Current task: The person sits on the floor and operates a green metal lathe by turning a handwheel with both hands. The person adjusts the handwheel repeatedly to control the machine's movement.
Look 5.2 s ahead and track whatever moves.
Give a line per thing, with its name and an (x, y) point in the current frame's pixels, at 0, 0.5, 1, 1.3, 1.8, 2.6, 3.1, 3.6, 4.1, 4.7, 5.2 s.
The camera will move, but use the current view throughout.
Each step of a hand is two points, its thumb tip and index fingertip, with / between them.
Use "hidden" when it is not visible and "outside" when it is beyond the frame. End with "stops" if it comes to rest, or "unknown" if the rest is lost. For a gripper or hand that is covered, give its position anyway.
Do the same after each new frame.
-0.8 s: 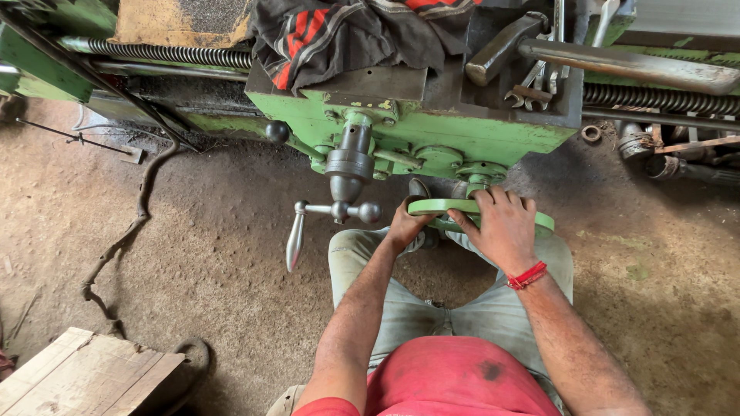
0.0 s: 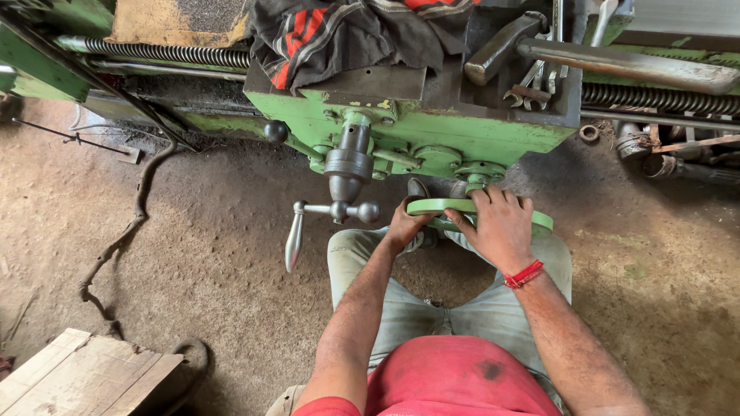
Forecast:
left hand: (436, 211)/(427, 199) (436, 211)/(426, 198) (436, 211)/(427, 198) (437, 211)/(427, 198) (435, 210)/(424, 198) (445, 206)/(435, 198) (449, 207)/(434, 200) (448, 206)/(433, 202) (448, 201)/(434, 200) stops

